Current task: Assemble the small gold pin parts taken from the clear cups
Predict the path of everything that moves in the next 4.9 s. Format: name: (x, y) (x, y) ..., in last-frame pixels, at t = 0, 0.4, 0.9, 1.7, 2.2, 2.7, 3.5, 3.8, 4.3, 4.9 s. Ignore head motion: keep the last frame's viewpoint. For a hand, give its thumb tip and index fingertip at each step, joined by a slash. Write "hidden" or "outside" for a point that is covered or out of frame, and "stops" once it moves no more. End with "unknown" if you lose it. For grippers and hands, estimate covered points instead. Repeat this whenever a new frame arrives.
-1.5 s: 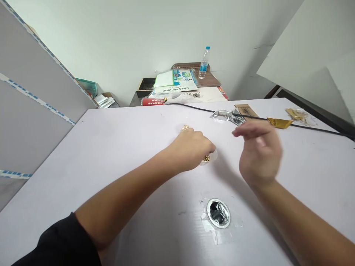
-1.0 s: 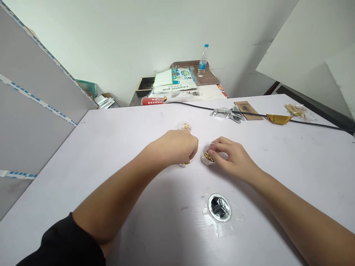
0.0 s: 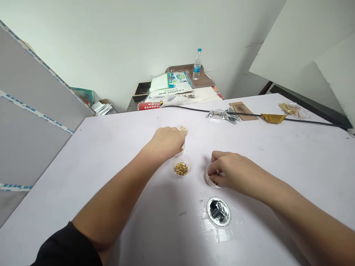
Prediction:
clear cup of gold sleeves: (214, 176) (206, 173) (206, 163) stops
gold pin sleeve: hidden hidden hidden hidden (211, 193) (208, 190) (212, 192) (212, 191) (211, 189) (209, 186)
thin gold pin: hidden hidden hidden (230, 196) (210, 194) (207, 191) (210, 192) (211, 192) (210, 190) (209, 187)
left hand: (174, 148)/(178, 148) (174, 147)/(177, 149) (175, 146)/(175, 150) (230, 194)/(228, 210) (208, 192)/(212, 208) (206, 190)/(211, 205) (211, 191)/(215, 207) (212, 192)/(214, 208) (211, 193)/(211, 206) (209, 188)/(210, 201)
right hand: (222, 176)/(220, 186) (210, 169)/(207, 176) (208, 158)/(205, 163) (228, 160)/(221, 166) (213, 186)/(214, 189) (211, 185)/(211, 188) (211, 187)/(212, 195) (211, 188)/(212, 196) (212, 185)/(211, 197) (208, 188)/(203, 185)

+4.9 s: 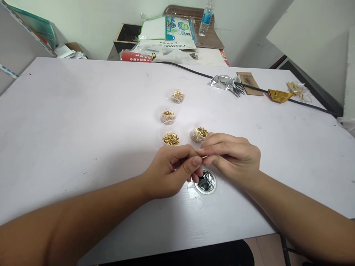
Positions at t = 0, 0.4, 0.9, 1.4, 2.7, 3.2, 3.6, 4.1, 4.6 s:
left hand: (203, 158)/(200, 173) (203, 157)/(198, 176) (206, 160)/(199, 177) (207, 161)/(199, 179) (201, 157)/(194, 172) (199, 153)/(193, 163) (200, 156)/(195, 166) (200, 159)/(194, 167) (207, 167)/(195, 172)
right hand: (201, 159)/(197, 154) (210, 154)/(207, 156) (209, 158)/(207, 160) (210, 161)/(210, 161) (204, 157)/(206, 155) (202, 156)/(203, 154) (201, 157)/(201, 154) (204, 156)/(209, 159) (206, 159)/(210, 163)

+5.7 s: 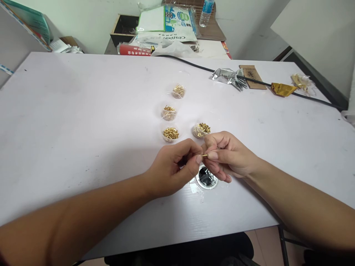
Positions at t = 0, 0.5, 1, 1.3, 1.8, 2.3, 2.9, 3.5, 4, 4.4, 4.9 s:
gold pin sleeve: (205, 155) (205, 154) (209, 157) (205, 154) (200, 150) (195, 147) (194, 148) hidden hidden hidden hidden
left hand: (203, 160)/(197, 167) (205, 157)/(199, 165) (208, 159)/(202, 177) (187, 117)/(186, 123) (169, 128)/(174, 128) (163, 124)/(167, 131) (166, 120)/(164, 130) (213, 133)/(199, 146) (205, 166)/(195, 175) (197, 150)/(188, 165) (199, 152)/(188, 163)
right hand: (206, 154)/(216, 158) (210, 152)/(212, 154) (212, 155)/(212, 153) (201, 158)/(202, 159) (191, 153)/(188, 151) (194, 149)/(195, 146) (194, 150)/(195, 150) (195, 151)/(187, 149) (206, 151)/(203, 154) (197, 158)/(190, 159) (196, 157)/(193, 159)

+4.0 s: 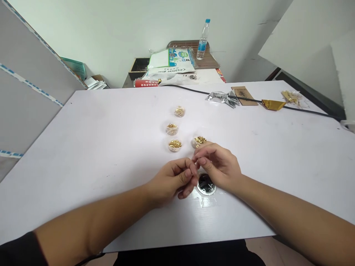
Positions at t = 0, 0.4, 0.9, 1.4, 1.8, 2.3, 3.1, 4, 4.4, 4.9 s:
left hand: (197, 168)/(191, 177) (191, 156)/(187, 170) (193, 158)/(187, 168) (193, 160)/(187, 163) (192, 159)/(191, 165) (191, 162)/(189, 165) (189, 157)/(185, 162) (188, 155)/(183, 161) stops
right hand: (198, 157)/(196, 159) (193, 163)/(186, 163) (192, 163)/(190, 164) (194, 161)/(193, 165) (196, 160)/(193, 163) (196, 158)/(194, 162) (194, 159)/(192, 164) stops

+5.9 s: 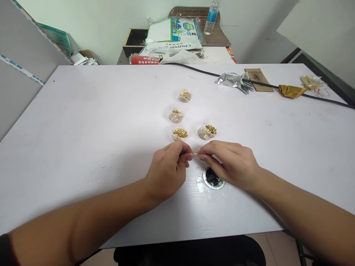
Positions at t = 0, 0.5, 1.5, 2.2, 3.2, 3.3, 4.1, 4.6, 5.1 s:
left hand: (186, 153)/(189, 159) (182, 154)/(188, 159) (184, 153)/(188, 160) (190, 150)/(190, 156) (193, 156)/(193, 161) (194, 156)/(194, 162) (192, 158)/(194, 167) (193, 157)/(192, 167) (194, 157)/(190, 168)
right hand: (203, 154)/(201, 160) (201, 155)/(200, 161) (202, 156)/(198, 162) (202, 151)/(200, 156) (207, 154)/(205, 164) stops

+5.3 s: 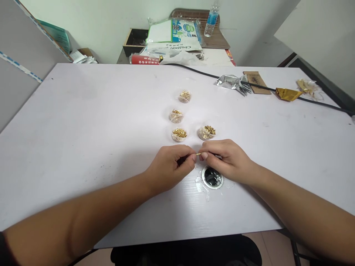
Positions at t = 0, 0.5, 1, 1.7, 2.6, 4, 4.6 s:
clear cup of pale gold pins: (185, 96) (185, 96) (185, 96) (185, 96) (185, 96) (182, 98) (240, 130)
left hand: (193, 158)/(189, 168) (193, 157)/(193, 167) (192, 158)/(192, 167) (194, 155)/(192, 165) (193, 157)/(191, 167) (197, 170)/(195, 178) (199, 172)/(188, 181)
right hand: (204, 154)/(207, 164) (202, 155)/(207, 166) (201, 155)/(206, 166) (205, 152)/(212, 166) (201, 154)/(206, 167) (182, 92)/(181, 79) (237, 140)/(234, 120)

